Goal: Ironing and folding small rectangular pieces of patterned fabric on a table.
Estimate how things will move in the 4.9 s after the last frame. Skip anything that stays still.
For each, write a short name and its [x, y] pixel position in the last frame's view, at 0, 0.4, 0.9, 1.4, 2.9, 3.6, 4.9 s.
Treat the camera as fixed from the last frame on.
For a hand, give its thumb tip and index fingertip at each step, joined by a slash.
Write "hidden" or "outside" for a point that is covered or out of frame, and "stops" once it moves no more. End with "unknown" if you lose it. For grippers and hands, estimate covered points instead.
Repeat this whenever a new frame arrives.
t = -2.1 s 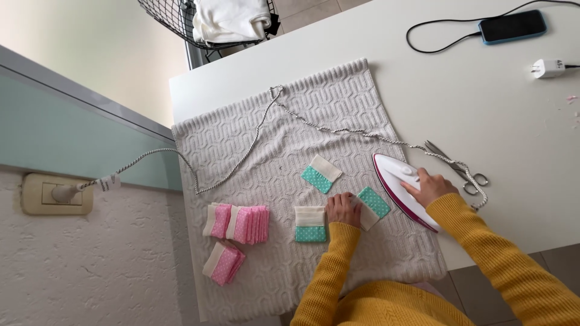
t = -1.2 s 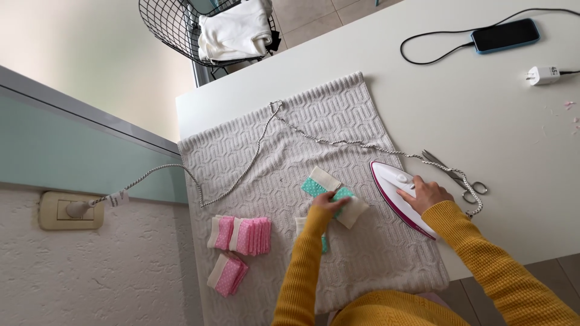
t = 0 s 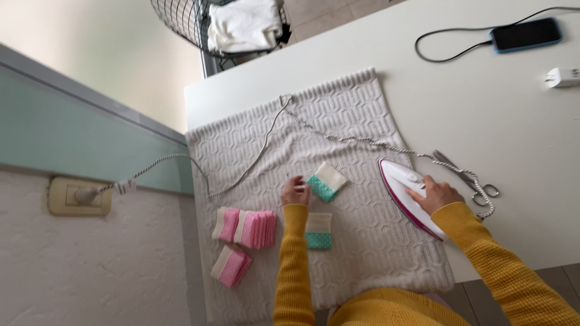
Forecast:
white and magenta iron: [412, 196] [416, 195] [421, 192] [408, 209] [386, 239] [377, 238] [380, 228]
teal and cream fabric piece: [318, 231] [317, 231] [322, 233] [368, 235] [334, 263] stops
left hand: [311, 186]/[305, 180] [309, 219]/[302, 211] [323, 218]/[315, 213] [373, 231]/[355, 227] [336, 252]/[332, 248] [336, 249]/[333, 246] outside
right hand: [407, 192]/[424, 185] [411, 190]/[429, 183] [416, 187]/[435, 180] [407, 206]/[421, 193] [382, 243]/[389, 224] [376, 248]/[386, 229] [377, 233]/[387, 216]

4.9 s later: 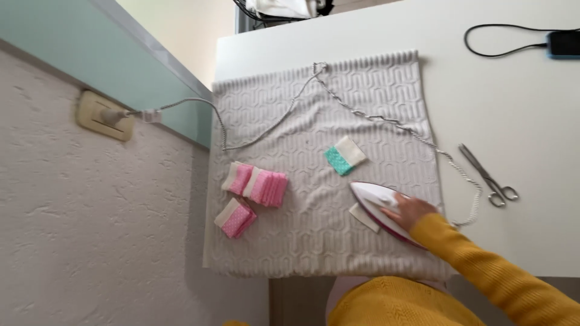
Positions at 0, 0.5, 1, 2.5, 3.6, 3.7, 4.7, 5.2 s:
white and magenta iron: [390, 210] [383, 220] [376, 207] [424, 184] [399, 209] [405, 213] [395, 205] [412, 198]
teal and cream fabric piece: [366, 215] [366, 215] [366, 215] [374, 201] [373, 216] [372, 211] [372, 211] [379, 206]
right hand: [386, 214]/[399, 200] [377, 222]/[389, 209] [374, 216]/[388, 202] [413, 184]/[432, 175] [394, 210]/[412, 200] [398, 219]/[413, 206] [394, 212]/[408, 202] [408, 200]/[425, 190]

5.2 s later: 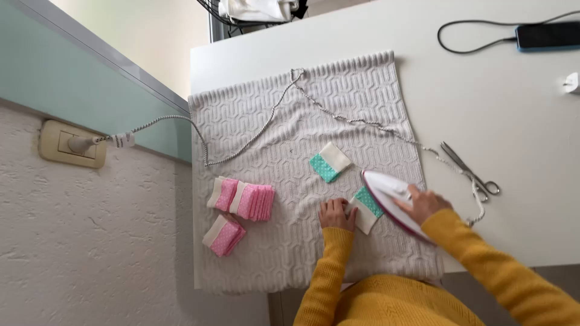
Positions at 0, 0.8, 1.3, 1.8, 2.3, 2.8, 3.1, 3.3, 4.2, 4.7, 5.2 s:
white and magenta iron: [397, 201] [412, 188] stops
teal and cream fabric piece: [330, 162] [327, 161] [347, 222] [352, 228] [383, 232] [577, 237] outside outside hidden hidden hidden
teal and cream fabric piece: [366, 209] [341, 225] [349, 229] [353, 232] hidden hidden hidden hidden hidden hidden hidden
pink and cream fabric piece: [223, 235] [223, 235] [223, 235] [223, 235] [223, 235] [223, 235] [223, 235] [223, 235] [223, 235] [356, 188] [322, 213]
left hand: [356, 209]/[344, 202] [335, 213]/[339, 214] [336, 209]/[342, 210] [338, 206]/[348, 215] [363, 234]/[365, 223] [514, 230]/[507, 212] outside outside [510, 257]/[515, 259] [373, 198]/[367, 189] [333, 216]/[329, 209]
right hand: [395, 200]/[410, 189] [335, 167]/[348, 147] [359, 215]/[362, 210] [357, 219]/[354, 213] [376, 234]/[385, 211] [540, 238]/[537, 224] outside outside outside unknown

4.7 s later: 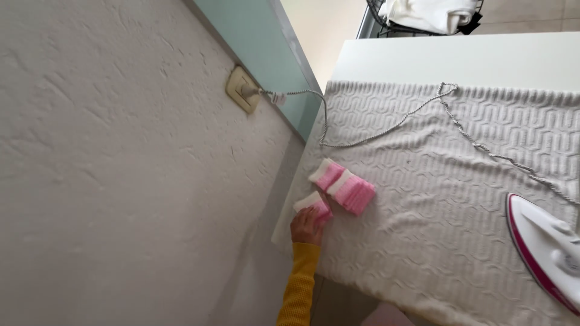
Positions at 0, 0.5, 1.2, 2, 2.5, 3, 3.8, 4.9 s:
white and magenta iron: [546, 246] [546, 246] [360, 213] [299, 227] [295, 232] [301, 237] [295, 219] [284, 216]
pink and cream fabric piece: [313, 206] [270, 223] [334, 227] [306, 222] [276, 218] [276, 218] [276, 218] hidden
left hand: [319, 217]/[315, 208] [272, 227]/[270, 220] [341, 251]/[347, 242] [315, 251]/[314, 252] [312, 250]/[312, 252] [318, 255]/[317, 250] stops

